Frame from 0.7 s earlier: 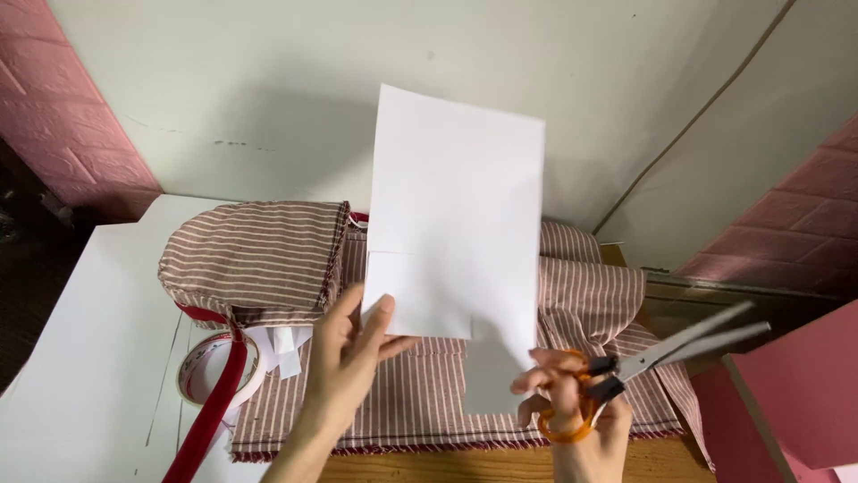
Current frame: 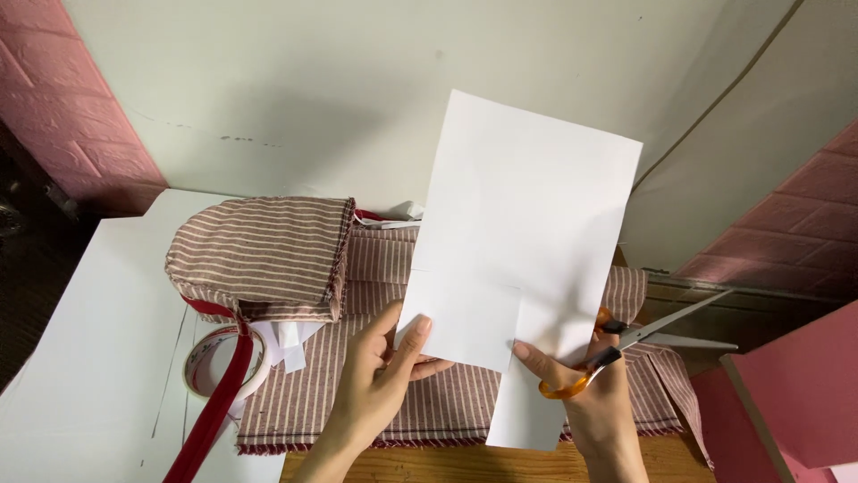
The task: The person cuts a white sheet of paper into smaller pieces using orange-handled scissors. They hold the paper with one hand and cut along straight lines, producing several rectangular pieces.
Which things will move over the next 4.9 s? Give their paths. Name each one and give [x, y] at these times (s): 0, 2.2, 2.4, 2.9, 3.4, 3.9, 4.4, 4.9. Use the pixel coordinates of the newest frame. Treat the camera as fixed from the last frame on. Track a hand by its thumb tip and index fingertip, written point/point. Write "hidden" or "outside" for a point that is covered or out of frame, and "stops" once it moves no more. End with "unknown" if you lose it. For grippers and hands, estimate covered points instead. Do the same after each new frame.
white sheet of paper: [520, 248] [369, 217] [364, 234] [337, 269] [352, 272] [353, 276] [355, 287] [372, 282]
orange-handled scissors: [625, 343] [475, 377] [485, 368] [488, 367] [499, 364] [576, 419] [610, 410] [599, 404]
left hand: [424, 329]/[434, 317] [414, 369]/[387, 334] [421, 386]/[389, 359] [443, 402]/[400, 366] [432, 393]/[397, 361] [429, 390]/[392, 363] [445, 415]/[424, 392] [444, 411]/[419, 381]
right hand: [514, 348]/[573, 352] [454, 428]/[440, 414] [465, 410]/[455, 403] [470, 411]/[470, 393] [487, 407]/[466, 417] [476, 400]/[477, 381] [508, 360]/[507, 366] [498, 357]/[497, 360]

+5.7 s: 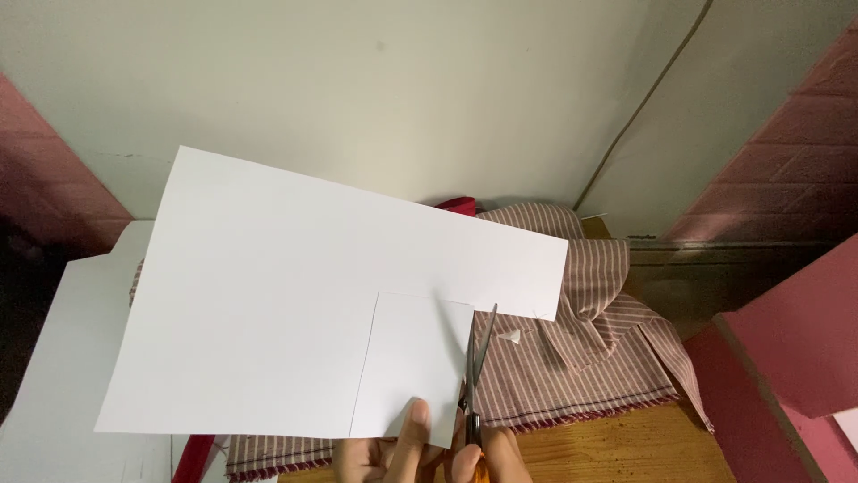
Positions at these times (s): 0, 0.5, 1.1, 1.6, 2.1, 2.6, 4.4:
white sheet of paper: [311, 298] [319, 299] [336, 297] [382, 261] [421, 238] [436, 256] [456, 292]
orange-handled scissors: [471, 393] [476, 372] [478, 369] [501, 383] [523, 428] [517, 421] [522, 401]
left hand: [444, 420]/[387, 393] [429, 419]/[380, 382] [434, 414]/[398, 383] [391, 390]/[374, 400] [388, 370]/[366, 381] [395, 384]/[359, 376] [418, 410]/[370, 392]
right hand: [485, 439]/[465, 430] [464, 421]/[471, 420] [459, 414]/[459, 427] [539, 413]/[498, 412] [550, 466]/[526, 480] [535, 471]/[504, 457] [533, 427]/[552, 426]

